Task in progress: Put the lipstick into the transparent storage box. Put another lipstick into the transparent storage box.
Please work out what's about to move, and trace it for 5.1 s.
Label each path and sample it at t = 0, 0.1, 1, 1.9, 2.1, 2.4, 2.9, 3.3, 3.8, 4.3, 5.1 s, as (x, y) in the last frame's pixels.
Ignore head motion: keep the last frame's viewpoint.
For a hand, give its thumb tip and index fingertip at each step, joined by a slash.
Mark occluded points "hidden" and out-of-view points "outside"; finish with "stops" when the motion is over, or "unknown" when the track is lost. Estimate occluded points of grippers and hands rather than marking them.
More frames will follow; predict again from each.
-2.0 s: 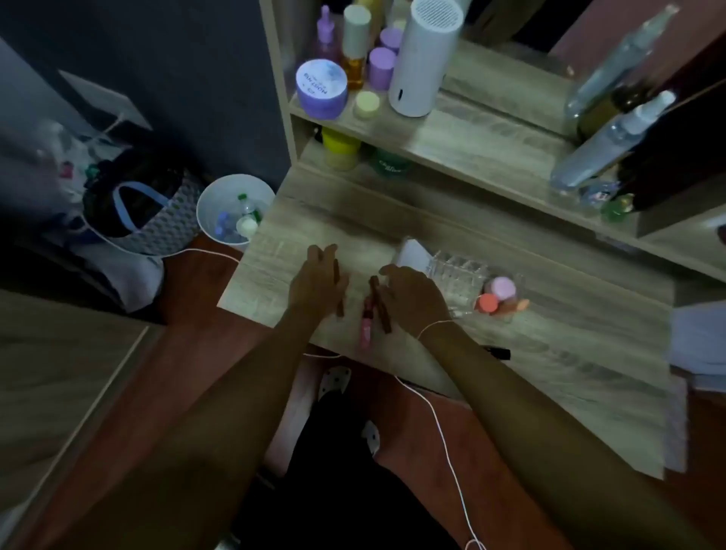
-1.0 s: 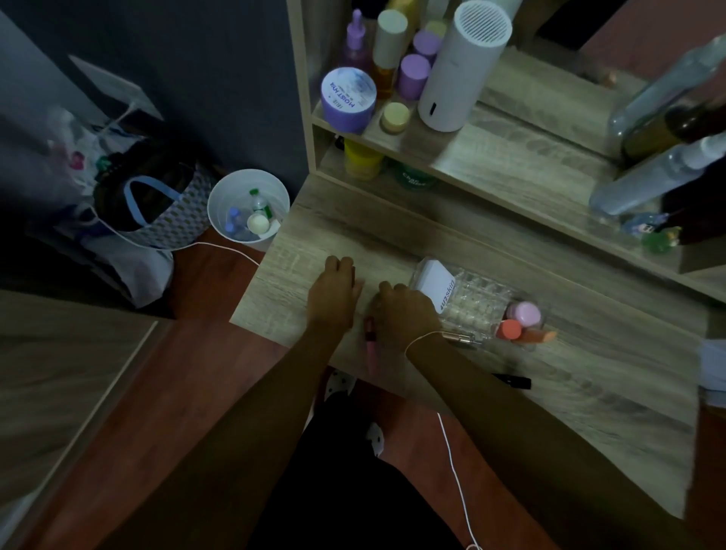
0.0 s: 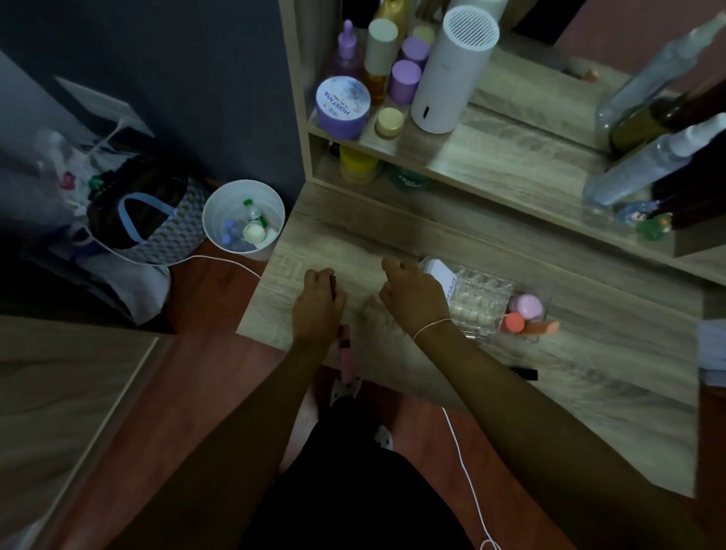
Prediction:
slim brown lipstick: (334, 287) (334, 290) (363, 279) (482, 242) (486, 254) (480, 267) (479, 262) (479, 269) stops
slim brown lipstick: hidden hidden (429, 280) (519, 273) (513, 270) (502, 271) (499, 273) stops
pink lip gloss tube: (345, 353) (345, 353) (345, 353) (345, 353) (345, 353) (345, 353) (345, 353) (345, 353) (345, 353) (345, 353) (467, 367)
left hand: (339, 286)/(330, 277) (341, 291)/(332, 282) (370, 268)/(362, 257) (491, 248)/(492, 231) (493, 263)/(500, 245) (488, 274)/(496, 262) (487, 272)/(494, 249) (483, 273)/(484, 246) (477, 288)/(475, 263) (493, 339)/(493, 331) (482, 378)/(476, 354)
right hand: (392, 284)/(388, 268) (395, 284)/(390, 270) (430, 276)/(429, 270) (515, 275)/(527, 263) (514, 276)/(524, 263) (500, 279)/(506, 265) (504, 278)/(511, 260) (512, 277)/(521, 261) (532, 283)/(541, 273) (576, 333)/(570, 332) (519, 388)/(522, 365)

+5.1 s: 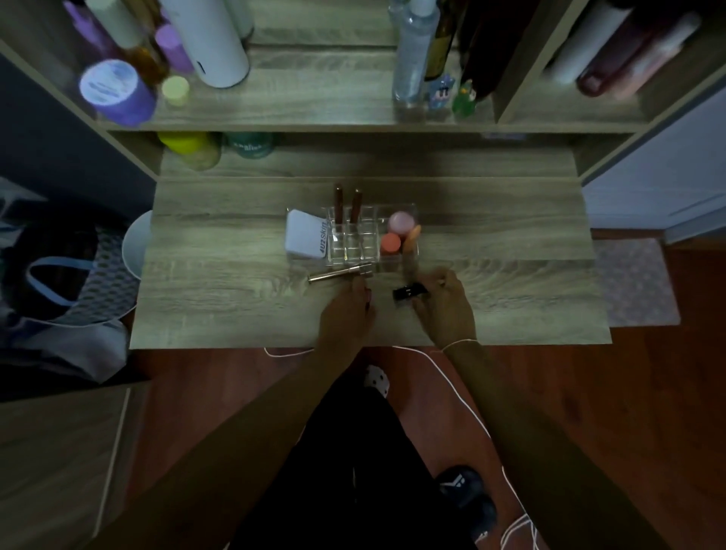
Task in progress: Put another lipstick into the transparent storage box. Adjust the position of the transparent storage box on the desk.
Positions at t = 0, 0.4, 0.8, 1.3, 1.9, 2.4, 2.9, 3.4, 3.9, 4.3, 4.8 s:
pink lip gloss tube: (369, 302) (355, 288) (315, 240) (310, 194) (316, 205) (325, 219) (328, 219) stops
black lipstick: (410, 291) (407, 289) (372, 252) (379, 207) (373, 213) (371, 209) (365, 209) stops
slim gold lipstick: (339, 272) (339, 272) (339, 272) (339, 272) (339, 272) (339, 272) (339, 272) (323, 278) (367, 295) (384, 242) (362, 218)
left hand: (372, 305)/(363, 285) (358, 293)/(357, 271) (335, 250)/(329, 240) (325, 214)/(323, 206) (332, 221)/(330, 209) (331, 227)/(333, 219) (326, 233)/(316, 212) (278, 261)/(277, 246) (315, 306)/(296, 271) (321, 304)/(296, 267) (321, 298)/(295, 262)
right hand: (416, 302)/(413, 280) (399, 298)/(407, 291) (365, 259)/(377, 253) (374, 215)/(378, 206) (371, 221)/(373, 210) (368, 220)/(373, 209) (372, 221)/(373, 207) (329, 280)/(324, 271) (367, 303)/(365, 290) (360, 236)/(373, 225) (350, 225)/(354, 218)

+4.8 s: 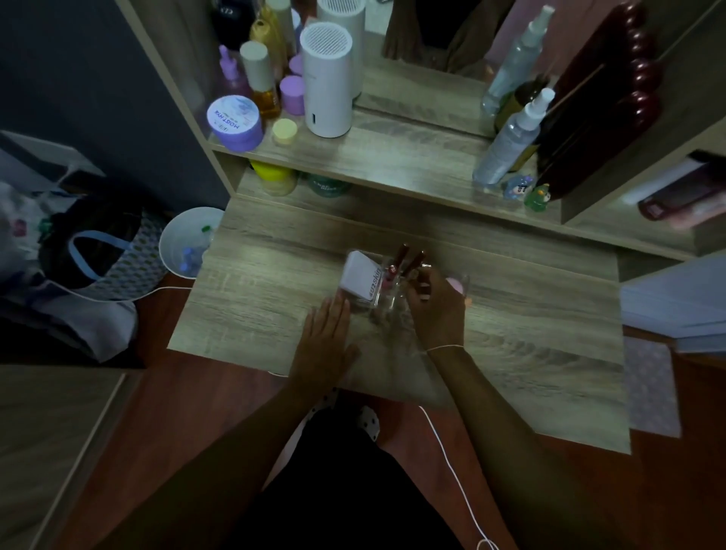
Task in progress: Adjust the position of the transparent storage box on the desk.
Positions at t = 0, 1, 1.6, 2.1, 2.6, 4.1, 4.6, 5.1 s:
slim gold lipstick: (417, 278) hidden hidden (410, 271) (406, 268) (411, 275) stops
left hand: (361, 343)/(343, 302) (390, 270)/(392, 235) (392, 276)/(399, 248) (388, 279)/(394, 256) (393, 277)/(397, 256) (373, 277)/(378, 250) (347, 324)/(330, 289) (354, 331)/(335, 296)
right hand: (408, 283)/(414, 277) (440, 270)/(437, 249) (431, 268)/(421, 250) (404, 269)/(413, 258) (409, 258)/(408, 259) (437, 245)/(437, 255) (438, 341)/(469, 319) (423, 346)/(458, 322)

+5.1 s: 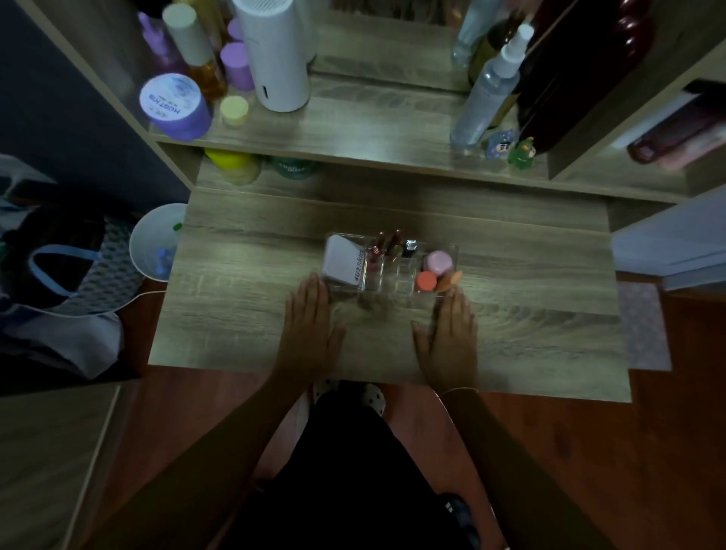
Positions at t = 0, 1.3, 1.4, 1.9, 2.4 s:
transparent storage box: (391, 268) (504, 257) (514, 255) (540, 245) (540, 244)
left hand: (343, 320)/(319, 285) (419, 306)/(417, 267) (426, 305)/(425, 266) (454, 296)/(452, 257) (454, 291)/(453, 254)
right hand: (417, 325)/(451, 295) (508, 308)/(542, 287) (517, 307)/(549, 286) (540, 289)/(572, 268) (540, 287)/(571, 267)

